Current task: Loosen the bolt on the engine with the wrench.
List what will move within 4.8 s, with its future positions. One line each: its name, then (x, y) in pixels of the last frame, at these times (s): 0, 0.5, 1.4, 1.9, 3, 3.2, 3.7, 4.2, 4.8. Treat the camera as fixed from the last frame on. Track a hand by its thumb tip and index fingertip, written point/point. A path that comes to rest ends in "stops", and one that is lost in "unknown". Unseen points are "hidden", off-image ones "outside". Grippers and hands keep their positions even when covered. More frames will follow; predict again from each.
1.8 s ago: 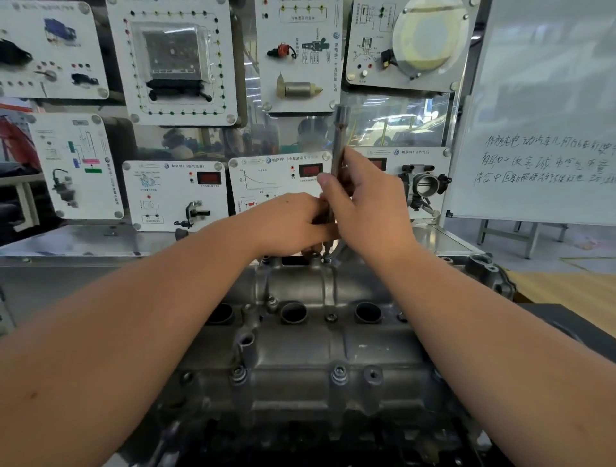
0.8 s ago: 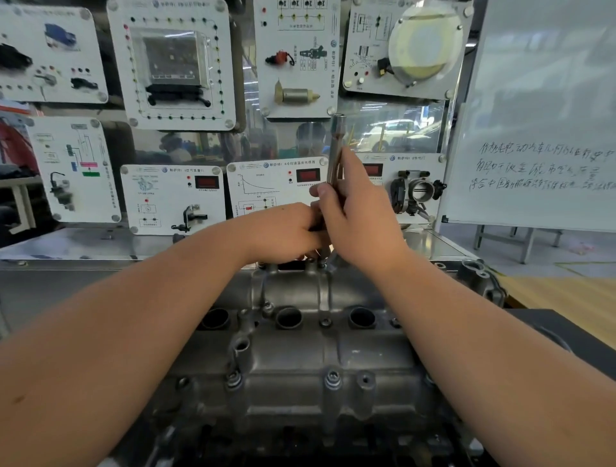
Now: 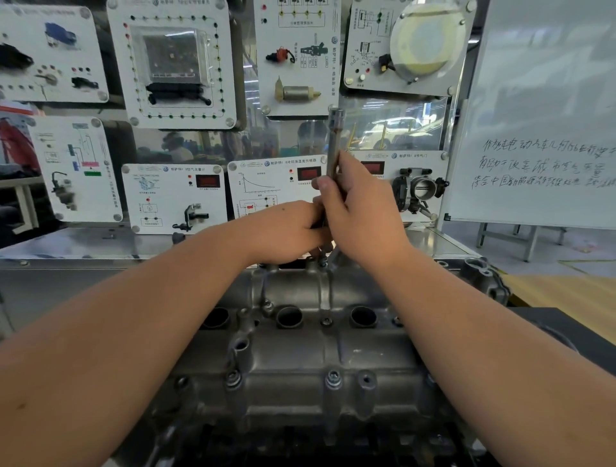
left hand: (334, 230)/(333, 239) (331, 235)/(332, 243) (332, 233)/(332, 245) (332, 232)/(333, 243) (330, 230)/(322, 247) (332, 230)/(317, 244) (329, 232)/(319, 238) (330, 229)/(330, 240) (326, 230)/(339, 240)
right hand: (323, 178)/(323, 168) (321, 177)/(332, 137) (324, 176)/(333, 133) (321, 178)/(333, 133) (314, 177)/(330, 142) (320, 177)/(327, 152) (323, 177)/(325, 155) (326, 174)/(333, 141) (317, 176)/(338, 127)

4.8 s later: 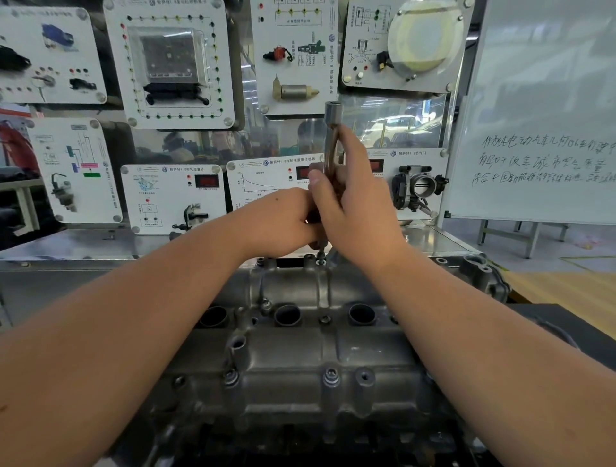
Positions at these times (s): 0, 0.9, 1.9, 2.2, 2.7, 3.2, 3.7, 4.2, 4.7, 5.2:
left hand: (325, 228)/(337, 237) (324, 230)/(335, 229) (327, 229)/(337, 233) (326, 228)/(331, 235) (328, 225)/(332, 236) (327, 229)/(331, 237) (330, 223)/(328, 229) (326, 224)/(329, 231) (326, 226)/(322, 236) (324, 225)/(329, 234)
right hand: (314, 173)/(335, 124) (320, 171)/(334, 126) (318, 171)/(330, 135) (326, 170)/(330, 140) (323, 168)/(328, 138) (321, 172)/(327, 144) (326, 167)/(321, 161) (321, 166)/(321, 142) (315, 169)/(328, 129) (315, 170)/(322, 151)

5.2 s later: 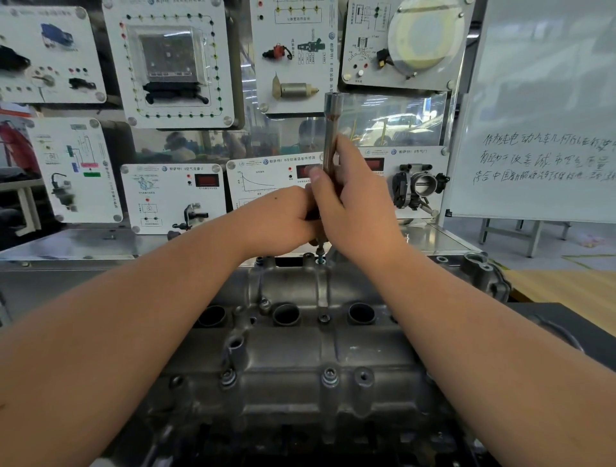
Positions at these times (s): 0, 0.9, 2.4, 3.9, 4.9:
right hand: (314, 168)/(321, 149) (316, 166)/(325, 126) (313, 169)/(325, 125) (323, 169)/(323, 172) (321, 169)/(324, 173)

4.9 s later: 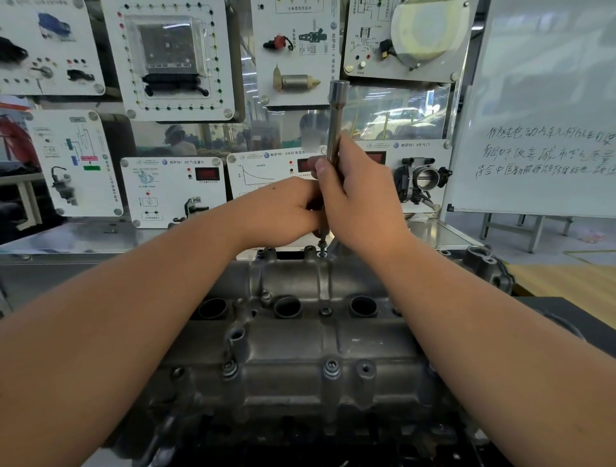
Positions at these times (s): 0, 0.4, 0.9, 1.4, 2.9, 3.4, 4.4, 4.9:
left hand: (325, 217)/(329, 225) (323, 214)/(327, 225) (326, 212)/(331, 226) (326, 213)/(328, 227) (324, 215)/(329, 224) (326, 216)/(331, 229) (334, 217)/(337, 224) (336, 210)/(341, 223)
right hand: (323, 161)/(326, 164) (317, 162)/(318, 165) (324, 158)/(327, 157) (326, 158)/(326, 156) (323, 157)/(329, 143) (322, 158)/(328, 124) (316, 151)/(322, 107) (323, 139)/(322, 117)

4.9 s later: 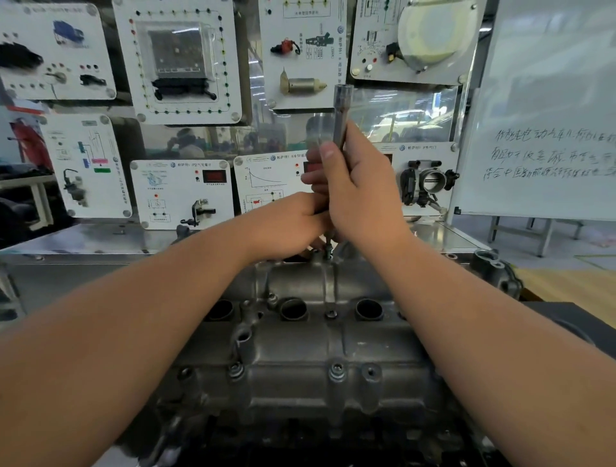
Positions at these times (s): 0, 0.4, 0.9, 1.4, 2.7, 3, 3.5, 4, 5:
left hand: (342, 213)/(347, 227) (342, 215)/(341, 229) (335, 213)/(335, 228) (339, 210)/(339, 226) (336, 217)/(332, 226) (332, 210)/(339, 220) (336, 216)/(335, 220) (333, 215)/(339, 224) (338, 216)/(333, 225)
right hand: (329, 144)/(329, 122) (332, 147)/(329, 137) (334, 149)/(331, 141) (334, 148)/(335, 140) (320, 150)/(335, 131) (337, 146)/(330, 144) (324, 149)/(336, 129) (320, 151)/(333, 141) (328, 149)/(335, 152)

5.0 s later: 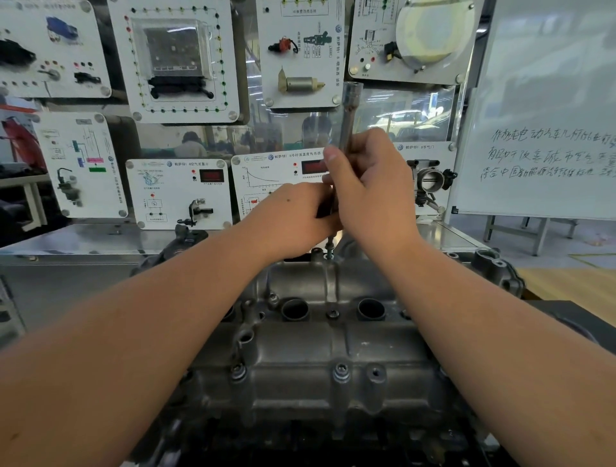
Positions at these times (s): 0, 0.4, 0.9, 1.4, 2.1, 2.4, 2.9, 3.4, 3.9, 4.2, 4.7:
right hand: (330, 146)/(337, 150) (324, 151)/(335, 145) (331, 147)/(338, 149) (330, 151)/(330, 149) (323, 152)/(324, 150) (334, 152)/(327, 167) (334, 148)/(329, 154) (329, 151)/(333, 137) (328, 151)/(336, 136) (337, 151)/(329, 158) (330, 150)/(330, 148)

